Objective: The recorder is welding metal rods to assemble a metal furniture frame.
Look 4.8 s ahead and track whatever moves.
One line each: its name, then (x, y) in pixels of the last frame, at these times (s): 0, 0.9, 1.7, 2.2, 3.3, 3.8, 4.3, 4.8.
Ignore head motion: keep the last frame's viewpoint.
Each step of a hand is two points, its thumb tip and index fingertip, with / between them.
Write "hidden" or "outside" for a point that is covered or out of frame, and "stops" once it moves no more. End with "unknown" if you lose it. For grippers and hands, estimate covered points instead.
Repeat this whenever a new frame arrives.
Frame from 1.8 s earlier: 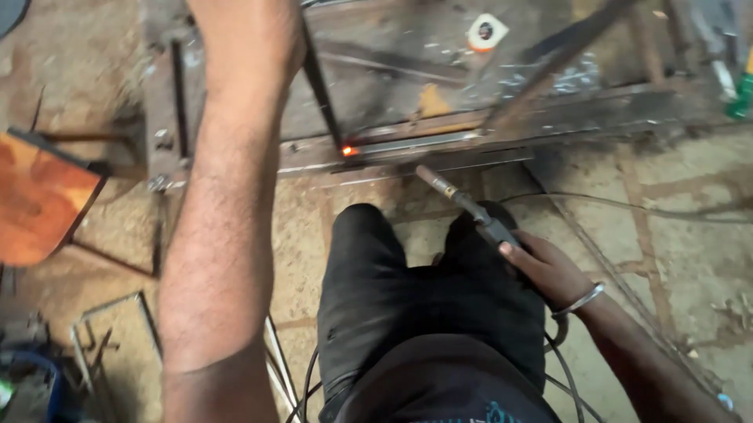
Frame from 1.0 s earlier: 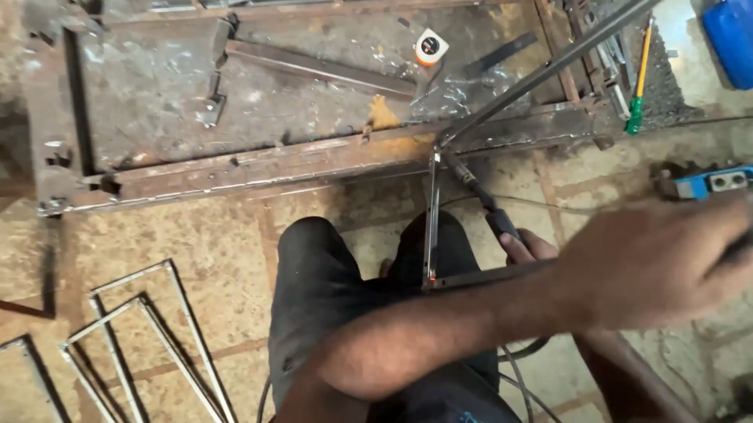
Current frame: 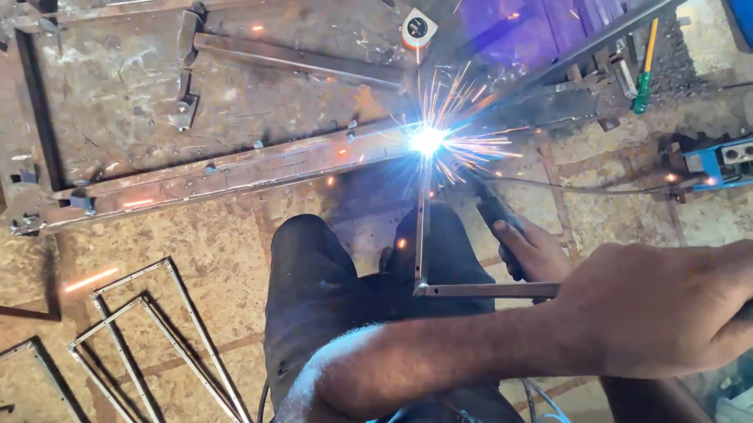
welding torch: (492, 211) (494, 209) (490, 208) (508, 210) hidden hidden (556, 190) (570, 254)
rectangular metal frame: (565, 182) (564, 177) (555, 174) (524, 82) outside (157, 378) (201, 353) hidden
left hand: outside outside/(742, 280) (750, 310)/(722, 282) (640, 154)/(613, 129) outside outside (141, 390)/(130, 393) (502, 251)/(503, 237)

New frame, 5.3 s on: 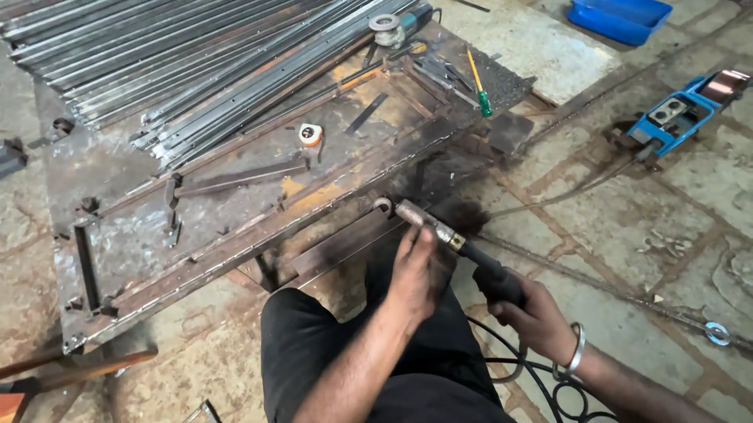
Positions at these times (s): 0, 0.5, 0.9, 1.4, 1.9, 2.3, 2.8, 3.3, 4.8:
welding torch: (482, 266) (484, 290) (580, 257) (619, 257) (415, 250) (375, 259) (389, 241) (368, 246) (373, 269)
yellow screwdriver with green handle: (478, 80) (478, 80) (478, 80) (478, 80) (478, 80) (478, 80) (498, 99) hidden (423, 165)
left hand: (431, 231)/(459, 217) (433, 215)/(447, 255) (456, 253)/(461, 230) (423, 256)/(428, 240) (438, 248)/(423, 252) (382, 260)/(388, 255) (365, 240)/(405, 242) (337, 250)/(380, 243) (339, 269)/(382, 260)
right hand: (492, 309)/(481, 291) (489, 328)/(490, 294) (602, 285)/(551, 285) (674, 268)/(591, 280) (447, 270)/(441, 250) (495, 116)/(500, 121) (496, 103)/(507, 104) unknown

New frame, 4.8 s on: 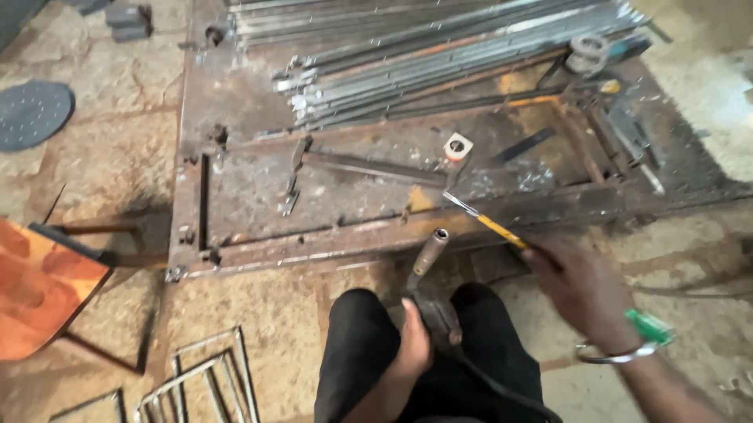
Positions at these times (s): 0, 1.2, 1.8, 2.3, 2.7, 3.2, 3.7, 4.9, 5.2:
welding torch: (431, 313) (445, 304) (460, 312) (436, 280) (441, 287) (444, 288) (445, 287) (447, 293) (452, 298)
yellow screwdriver with green handle: (553, 266) (670, 247) outside (585, 252) (599, 268) (601, 259) (615, 253) (630, 244) (671, 227)
left hand: (398, 296)/(442, 307) (420, 286)/(456, 312) (448, 287)/(455, 287) (413, 259)/(449, 291) (418, 267)/(455, 303) (420, 266)/(457, 300) (421, 266)/(457, 298) (419, 272)/(457, 300) (428, 272)/(463, 300)
right hand: (532, 252)/(527, 230) (663, 285)/(616, 244) (741, 320)/outside (573, 258)/(566, 257) (588, 281)/(569, 246) (607, 275)/(572, 244) (633, 267)/(587, 232) (652, 249)/(611, 227) (648, 252)/(624, 221)

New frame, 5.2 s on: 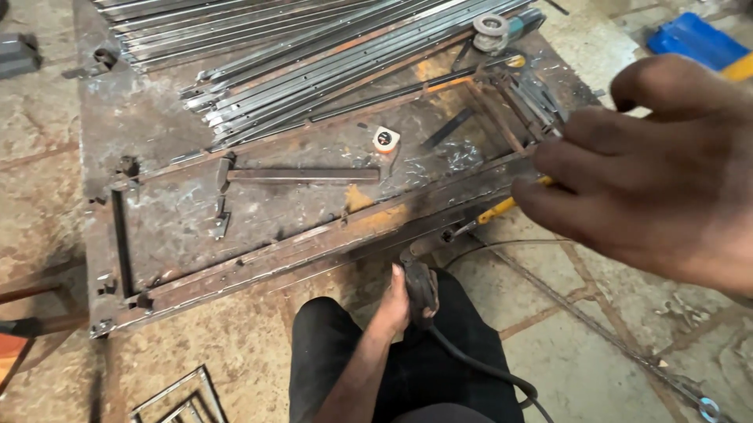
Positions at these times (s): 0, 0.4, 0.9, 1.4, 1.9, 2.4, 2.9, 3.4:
welding torch: (419, 284) (451, 294) (427, 283) (405, 281) (403, 284) (391, 284) (382, 293) (381, 286)
yellow screwdriver with green handle: (576, 165) (552, 119) (614, 213) (535, 223) (526, 223) (474, 251) (520, 212) (542, 128)
left hand: (390, 265)/(430, 283) (447, 282)/(452, 289) (409, 266)/(433, 272) (375, 266)/(416, 285) (375, 270)/(415, 289) (354, 270)/(396, 277) (377, 272)/(374, 270) (388, 284)/(379, 278)
right hand: (567, 193)/(540, 170) (656, 237)/(674, 231) (588, 263)/(591, 254) (567, 235)/(521, 212) (554, 233)/(511, 215) (460, 222)/(460, 221) (528, 205)/(530, 204) (556, 130)/(560, 123)

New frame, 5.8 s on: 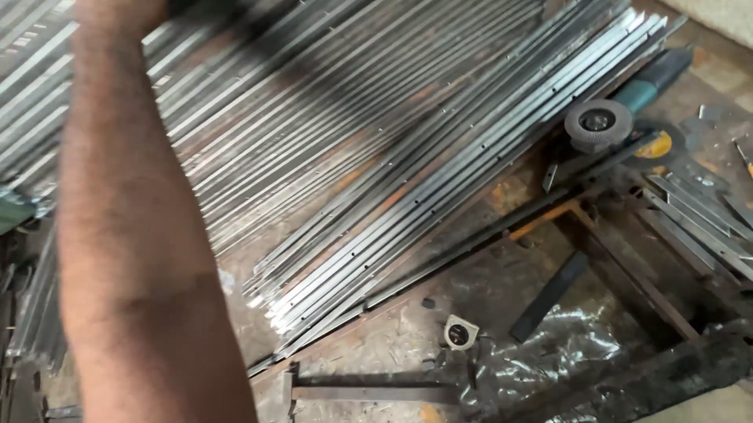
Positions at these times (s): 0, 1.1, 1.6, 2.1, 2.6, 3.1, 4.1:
rectangular metal frame: hidden outside outside outside outside outside (332, 419)

